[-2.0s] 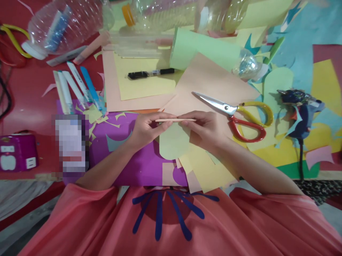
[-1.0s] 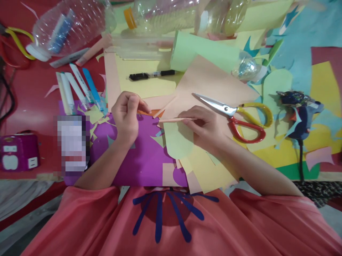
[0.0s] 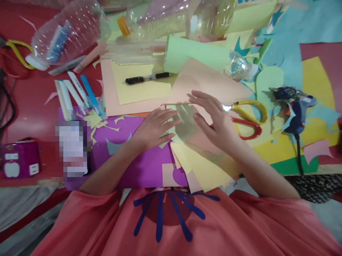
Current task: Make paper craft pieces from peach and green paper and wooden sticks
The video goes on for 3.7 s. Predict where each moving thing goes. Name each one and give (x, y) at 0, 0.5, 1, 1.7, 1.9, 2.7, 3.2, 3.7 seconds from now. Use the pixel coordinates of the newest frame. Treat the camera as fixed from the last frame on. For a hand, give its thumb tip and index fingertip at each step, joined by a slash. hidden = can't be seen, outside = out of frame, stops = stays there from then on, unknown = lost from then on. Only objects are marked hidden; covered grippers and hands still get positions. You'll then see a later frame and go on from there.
green paper flap with peach stick edge: (181, 121) (179, 118) (165, 126) (163, 107) stops
rounded light green paper cutout: (270, 84) (270, 84) (270, 84) (252, 81) (211, 87) (179, 119) (171, 134) (171, 129)
scissors with red and yellow handles: (231, 109) (228, 111) (212, 123) (212, 123) (212, 123) (212, 123) (212, 123) (215, 113)
left hand: (174, 134)/(179, 124) (164, 121)/(169, 111) (157, 116)/(163, 110) (157, 113)/(160, 104) (151, 119)/(159, 98) (168, 124)/(163, 114) (177, 134)/(170, 142) (171, 123)/(167, 131)
right hand: (197, 114)/(186, 102) (229, 123)/(234, 109) (247, 114)/(249, 104) (237, 131)/(248, 107) (211, 140)/(207, 121) (198, 114)/(199, 107) (194, 132)/(188, 122) (211, 115)/(207, 114)

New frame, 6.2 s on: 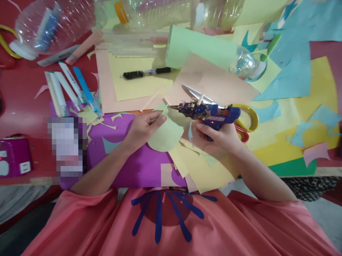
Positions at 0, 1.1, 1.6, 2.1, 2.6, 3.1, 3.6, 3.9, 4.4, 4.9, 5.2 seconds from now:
rounded light green paper cutout: (165, 132) (164, 132) (164, 130) (163, 128) (162, 126) (161, 124) (160, 122) (159, 120) (157, 118) (157, 117) (156, 115)
blue hot glue gun: (209, 114) (210, 115) (211, 115) (212, 114) (215, 113) (218, 111) (221, 110) (223, 109) (225, 109) (228, 108) (229, 108)
left hand: (166, 117)/(162, 126) (167, 117)/(159, 128) (164, 114)/(159, 124) (162, 113)/(163, 118) (159, 111)/(161, 116) (157, 109)/(156, 116) (154, 106)/(155, 114) (152, 106)/(152, 114) (149, 103)/(149, 112) (147, 101)/(145, 112) (146, 99)/(144, 109)
right hand: (195, 124)/(202, 123) (195, 124)/(202, 124) (196, 124)/(205, 129) (197, 123)/(205, 128) (197, 122)/(208, 131) (200, 122)/(208, 130) (203, 122)/(211, 133) (204, 121)/(211, 133) (206, 122)/(213, 130) (207, 121)/(215, 130) (208, 121)/(216, 127)

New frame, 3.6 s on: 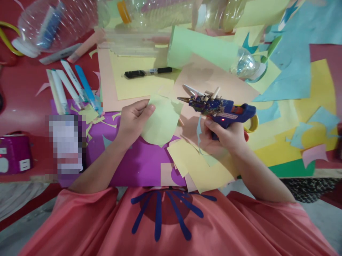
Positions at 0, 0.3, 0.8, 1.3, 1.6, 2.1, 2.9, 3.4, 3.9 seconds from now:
rounded light green paper cutout: (160, 121) (159, 120) (158, 118) (157, 116) (157, 114) (156, 114) (160, 119) (164, 122) (166, 124)
blue hot glue gun: (222, 110) (224, 109) (226, 109) (228, 108) (230, 108) (230, 107) (225, 108) (221, 111) (220, 112)
left hand: (155, 105)/(155, 113) (153, 105)/(153, 113) (150, 102)/(150, 111) (148, 100)/(146, 111) (147, 98)/(145, 108) (147, 97)/(148, 106) (154, 104)/(153, 113) (161, 108)/(158, 117) (162, 110)/(163, 116)
right hand: (203, 122)/(211, 133) (204, 121)/(211, 133) (206, 121)/(213, 130) (208, 121)/(215, 130) (208, 121)/(216, 127) (209, 120)/(216, 128) (206, 122)/(213, 133) stops

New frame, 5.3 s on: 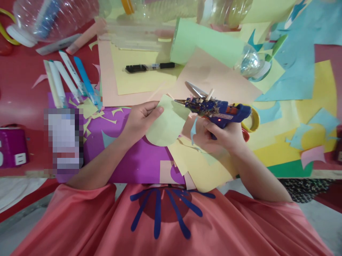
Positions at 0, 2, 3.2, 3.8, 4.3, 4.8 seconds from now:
rounded light green paper cutout: (167, 122) (125, 84) (171, 116) (176, 123) stops
peach stick: hidden hidden (211, 57) (176, 103) (177, 100) (179, 101)
blue hot glue gun: (218, 111) (307, 113) stops
left hand: (165, 107)/(165, 113) (96, 65)/(106, 97) (166, 109)/(164, 107) (171, 116)/(172, 112) (171, 115)/(172, 109) (173, 118)/(172, 112)
right hand: (202, 123)/(209, 129) (312, 110)/(320, 130) (215, 84)/(221, 84) (198, 107)/(191, 109) (200, 105)/(195, 111) (195, 109)/(200, 98)

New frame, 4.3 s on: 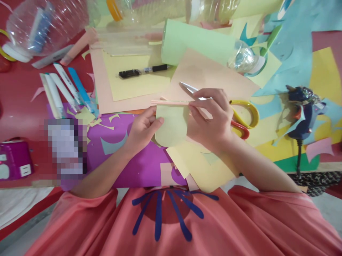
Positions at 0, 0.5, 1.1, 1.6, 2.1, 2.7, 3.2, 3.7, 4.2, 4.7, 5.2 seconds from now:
rounded light green paper cutout: (172, 125) (172, 126) (174, 137) (172, 140) (171, 139) (170, 137) (168, 136) (170, 140) stops
peach stick: (172, 102) (173, 104) (175, 118) (169, 121) (169, 118) (169, 116) (165, 114) (168, 118) (168, 120) (168, 120) (171, 120)
left hand: (167, 118)/(168, 112) (168, 121)/(168, 115) (172, 132)/(170, 119) (170, 125)/(169, 122) (167, 121)/(165, 119) (164, 118)/(160, 116) (162, 116)/(163, 113) (168, 122)/(168, 118) (170, 124)/(170, 118) (170, 124)/(171, 119) (170, 124)/(169, 121)
right hand: (195, 106)/(190, 112) (190, 110)/(193, 99) (179, 119)/(182, 119) (174, 124)/(174, 122) (174, 121)/(177, 122) (178, 120)/(182, 120) (181, 116)/(180, 113) (177, 121)/(179, 119) (174, 124)/(176, 121) (174, 123)/(176, 122) (175, 125)/(172, 123)

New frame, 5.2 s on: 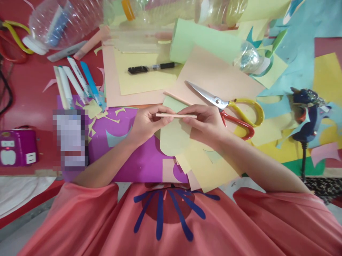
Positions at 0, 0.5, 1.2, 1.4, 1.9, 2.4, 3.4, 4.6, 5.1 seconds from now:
left hand: (175, 119)/(174, 116) (172, 118)/(169, 115) (173, 120)/(175, 117) (173, 119)/(174, 117) (173, 118)/(171, 117) (175, 125)/(170, 111) (172, 121)/(168, 100) (150, 99)/(149, 88) (173, 117)/(174, 112)
right hand: (180, 119)/(178, 118) (181, 118)/(184, 116) (180, 120)/(182, 119) (181, 119)/(184, 118) (202, 102)/(195, 112) (179, 120)/(178, 122) (181, 118)/(180, 122) (186, 115)/(183, 114) (184, 117)/(180, 117)

